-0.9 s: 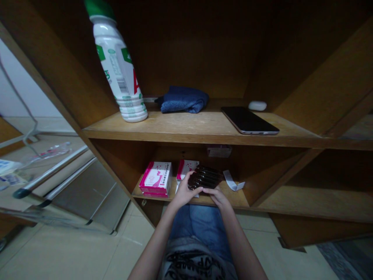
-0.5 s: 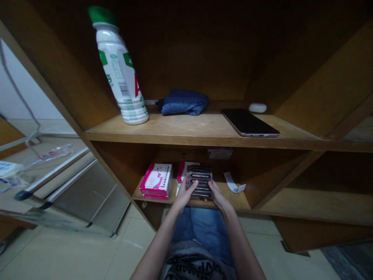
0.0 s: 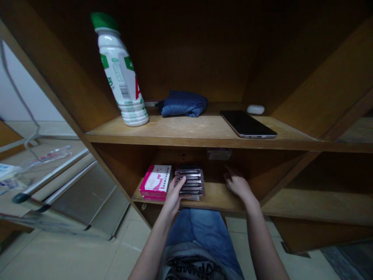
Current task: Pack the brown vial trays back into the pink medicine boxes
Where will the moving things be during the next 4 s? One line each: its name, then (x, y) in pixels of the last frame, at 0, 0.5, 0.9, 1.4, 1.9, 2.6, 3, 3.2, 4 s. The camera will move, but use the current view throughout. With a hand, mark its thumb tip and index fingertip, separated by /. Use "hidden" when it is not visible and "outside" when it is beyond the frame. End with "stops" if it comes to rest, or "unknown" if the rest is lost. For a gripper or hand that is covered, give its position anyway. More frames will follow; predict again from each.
brown vial trays: (191, 183) (196, 187) (199, 192) (198, 193) (198, 192) (200, 192) (204, 195) (211, 197) (193, 206)
folded white paper leaflet: (226, 183) (219, 181) (208, 178) (200, 184) (201, 184) (204, 184) (210, 190) (219, 192) (197, 197)
left hand: (186, 176)/(186, 174) (194, 182)/(192, 179) (198, 189)/(196, 180) (197, 190)/(194, 180) (195, 187)/(194, 181) (196, 188)/(194, 181) (198, 193)/(197, 184) (188, 187)/(184, 176) unknown
right hand: (226, 177)/(223, 167) (225, 177)/(224, 173) (208, 181)/(205, 180) (205, 185)/(202, 182) (205, 183)/(214, 167) (204, 192)/(202, 185) (209, 197)/(206, 193) (216, 199)/(211, 196) (200, 203)/(194, 207)

